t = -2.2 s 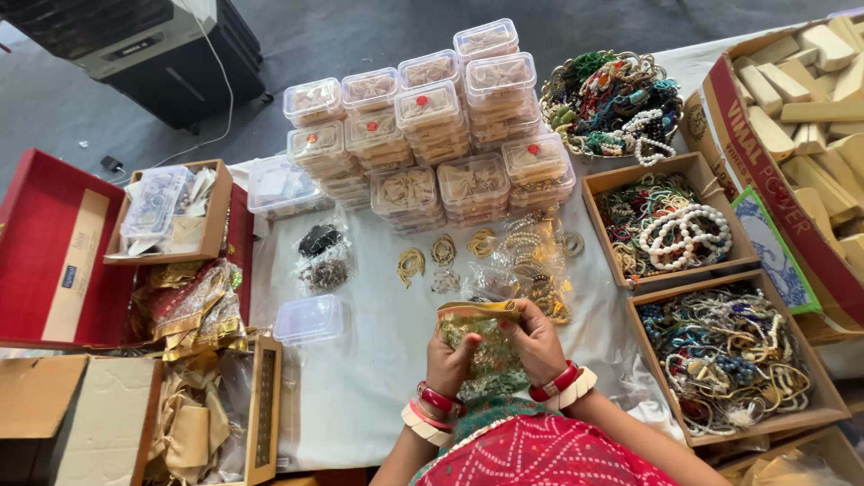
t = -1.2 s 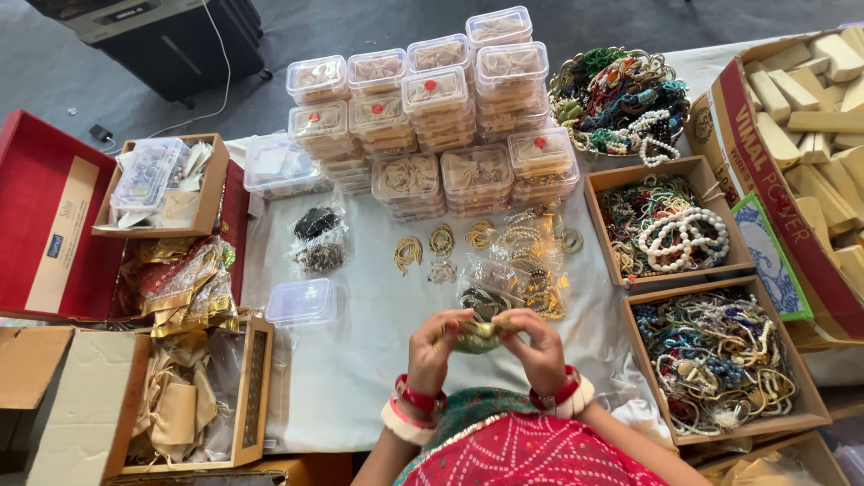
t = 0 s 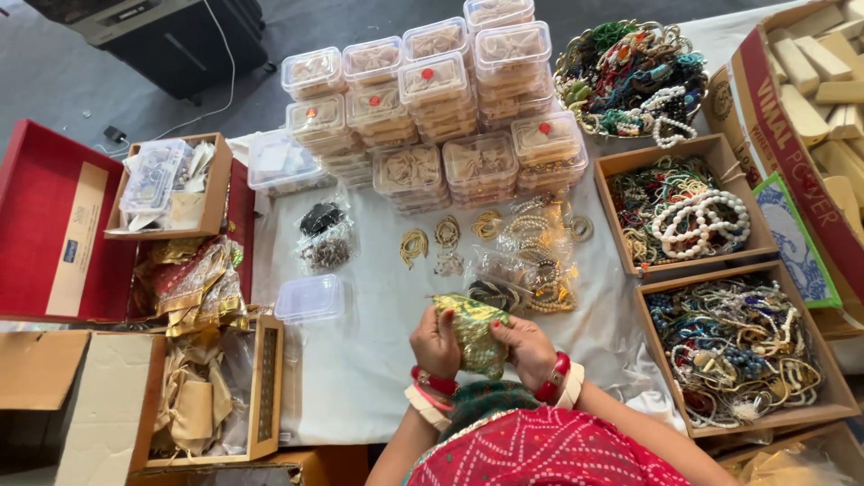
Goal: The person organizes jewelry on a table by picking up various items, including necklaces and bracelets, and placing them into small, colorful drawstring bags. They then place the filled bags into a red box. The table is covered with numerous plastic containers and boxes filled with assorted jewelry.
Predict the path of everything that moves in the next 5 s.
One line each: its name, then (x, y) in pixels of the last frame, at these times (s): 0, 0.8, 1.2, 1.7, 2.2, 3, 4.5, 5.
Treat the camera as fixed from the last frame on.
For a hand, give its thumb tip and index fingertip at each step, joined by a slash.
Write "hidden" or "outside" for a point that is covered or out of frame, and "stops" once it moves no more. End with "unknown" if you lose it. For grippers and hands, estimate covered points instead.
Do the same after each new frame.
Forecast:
green and gold drawstring pouch: (474, 333) (468, 344) (476, 389) (462, 390) (484, 335) (490, 333) (495, 314) (499, 315)
left hand: (449, 308)/(449, 315) (448, 316)/(445, 325) (449, 335)/(456, 336) (462, 430)/(452, 372) (462, 352)/(452, 323) (452, 303)/(453, 296) (406, 305)/(409, 304) (491, 319)/(466, 294)
right hand: (495, 322)/(482, 322) (479, 380)/(469, 361) (500, 348)/(485, 330) (494, 416)/(482, 408) (510, 320)/(504, 312) (511, 304)/(503, 293) (547, 283)/(556, 285) (530, 305)/(532, 297)

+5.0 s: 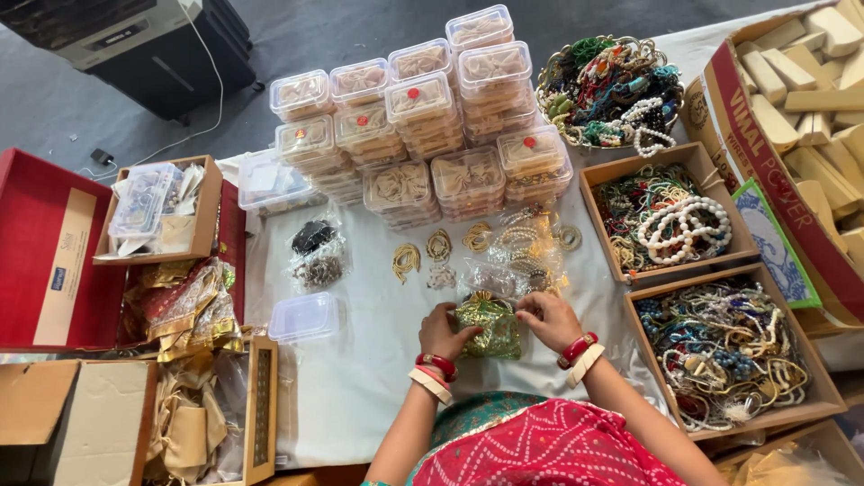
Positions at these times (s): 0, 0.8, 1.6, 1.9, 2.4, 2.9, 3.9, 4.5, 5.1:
green and gold drawstring pouch: (487, 327) (342, 325) (373, 231) stops
sheer white gold-trimmed pouch: hidden hidden hidden hidden hidden hidden (231, 332) (365, 306) (432, 346)
left hand: (481, 330)/(455, 305) (335, 336)/(318, 335) (360, 242)/(351, 231) (344, 236)/(323, 222) (286, 288)/(283, 282) (325, 302)/(294, 295) (203, 335)/(221, 333) (410, 335)/(405, 332) (469, 350)/(457, 351)
right hand: (519, 314)/(520, 307) (523, 319)/(521, 313) (529, 307)/(527, 303) (531, 308)/(528, 302) (526, 302)/(523, 301) (518, 302)/(516, 299) (518, 306)/(514, 301) (486, 335)/(483, 328) (470, 359)/(476, 352)

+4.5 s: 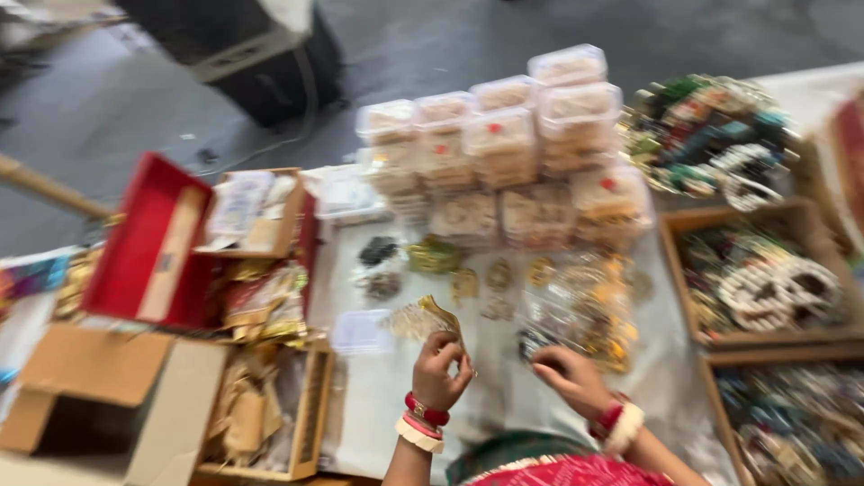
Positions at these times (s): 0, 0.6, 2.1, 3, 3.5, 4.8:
sheer white gold-trimmed pouch: (421, 320) (481, 371) (503, 384) (510, 385) (504, 384) (535, 340)
clear packet of black and silver beads: (543, 343) (543, 340) (547, 325) (541, 343) (531, 364) hidden
left hand: (461, 356)/(457, 353) (518, 381)/(505, 380) (489, 363)/(502, 342) (500, 357)/(504, 331) (508, 361)/(517, 341) (536, 364)/(548, 328)
right hand: (538, 369)/(535, 361) (518, 391)/(525, 385) (551, 340)/(570, 307) (548, 357)/(567, 338) (527, 382)/(537, 355) (541, 357)/(530, 347)

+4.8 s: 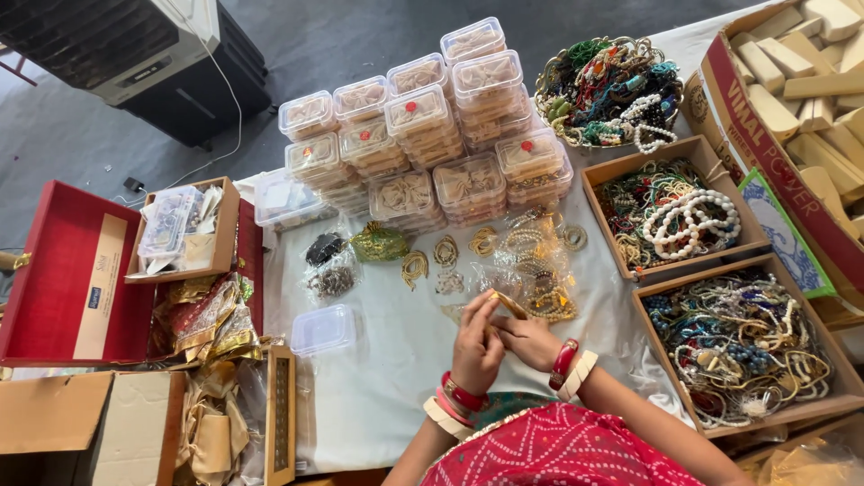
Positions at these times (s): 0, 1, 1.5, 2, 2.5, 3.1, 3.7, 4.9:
sheer white gold-trimmed pouch: (489, 313) (494, 323) (492, 327) (494, 319) (513, 293) (519, 295) (510, 294) (366, 268)
left hand: (490, 335)/(495, 298) (468, 336)/(466, 307) (462, 336)/(455, 332) (458, 338)/(449, 334) (450, 318)/(439, 294) (488, 288)/(492, 277) (408, 290)/(404, 292) (366, 284)/(359, 277)
right hand: (498, 329)/(488, 323) (513, 324)/(513, 287) (521, 313)/(522, 306) (534, 297)/(539, 290) (551, 292)/(549, 293) (554, 293)/(550, 294) (601, 273)/(608, 277) (545, 303)/(544, 280)

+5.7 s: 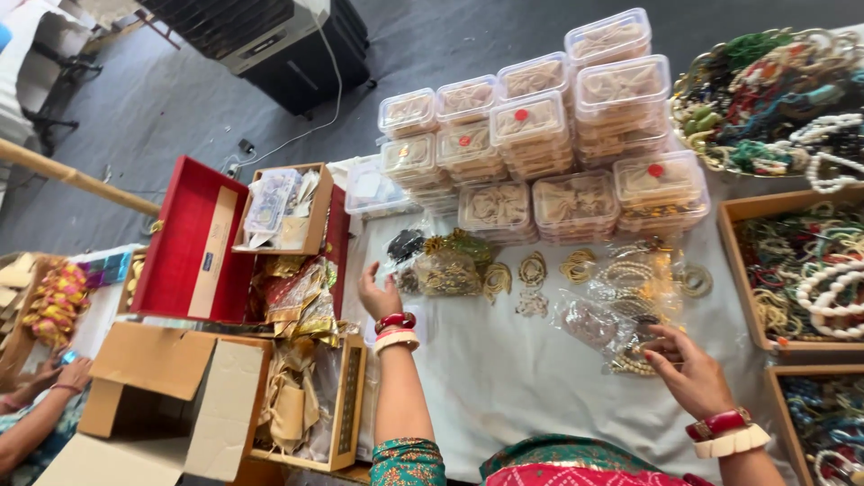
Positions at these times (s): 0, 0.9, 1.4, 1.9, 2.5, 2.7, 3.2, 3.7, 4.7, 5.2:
sheer white gold-trimmed pouch: hidden hidden (440, 331) (534, 399) (534, 401) (532, 403) (551, 399) (551, 391) (552, 371) (572, 383)
clear packet of pink beads: (591, 323) (591, 323) (591, 323) (591, 323) (584, 331) (582, 335) (578, 371) hidden hidden hidden
left hand: (394, 276)/(379, 263) (314, 320)/(313, 317) (465, 332)/(466, 334) (533, 382)/(526, 377) (519, 387)/(538, 365) (516, 384)/(537, 362) (533, 371)/(549, 340) (561, 396)/(587, 375) (516, 372)/(532, 345) (529, 380)/(534, 356)
right hand: (650, 354)/(650, 328) (634, 347)/(636, 321) (575, 375)/(572, 350) (565, 368)/(564, 363) (588, 334)/(596, 304) (584, 344)/(589, 328) (576, 382)/(577, 367) (566, 389)/(570, 387) (593, 389)/(592, 390) (609, 372)/(606, 368)

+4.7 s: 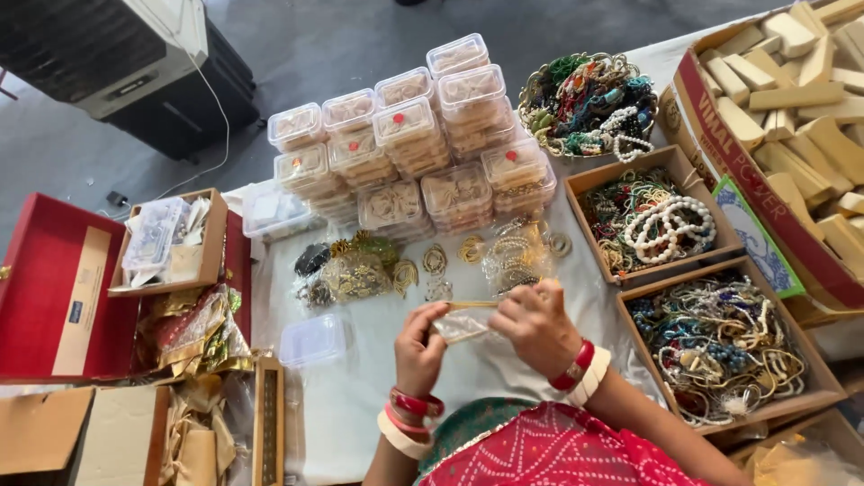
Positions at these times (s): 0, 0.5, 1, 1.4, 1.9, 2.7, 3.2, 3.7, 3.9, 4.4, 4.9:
sheer white gold-trimmed pouch: (464, 324) (486, 337) (489, 334) (494, 338) (508, 343) (368, 289) (369, 280) stops
green and gold drawstring pouch: hidden hidden hidden hidden hidden hidden hidden hidden (222, 358) (230, 310) (439, 330)
left hand: (436, 335)/(445, 307) (450, 345)/(450, 320) (442, 341)/(440, 339) (439, 357)/(427, 319) (490, 367)/(488, 342) (349, 301)/(344, 288) (340, 288)/(325, 277) (232, 354)/(228, 353) (241, 368)/(229, 359) (238, 316)/(243, 321) (456, 321)/(455, 332)
right hand: (496, 323)/(496, 325) (511, 317)/(508, 315) (540, 306)/(537, 303) (561, 304)/(560, 300) (549, 310)/(544, 304) (549, 300)/(546, 293) (545, 302)/(542, 295) (545, 299)/(542, 292) (542, 302)/(539, 295) (530, 304)/(528, 298) (463, 343)/(466, 331)

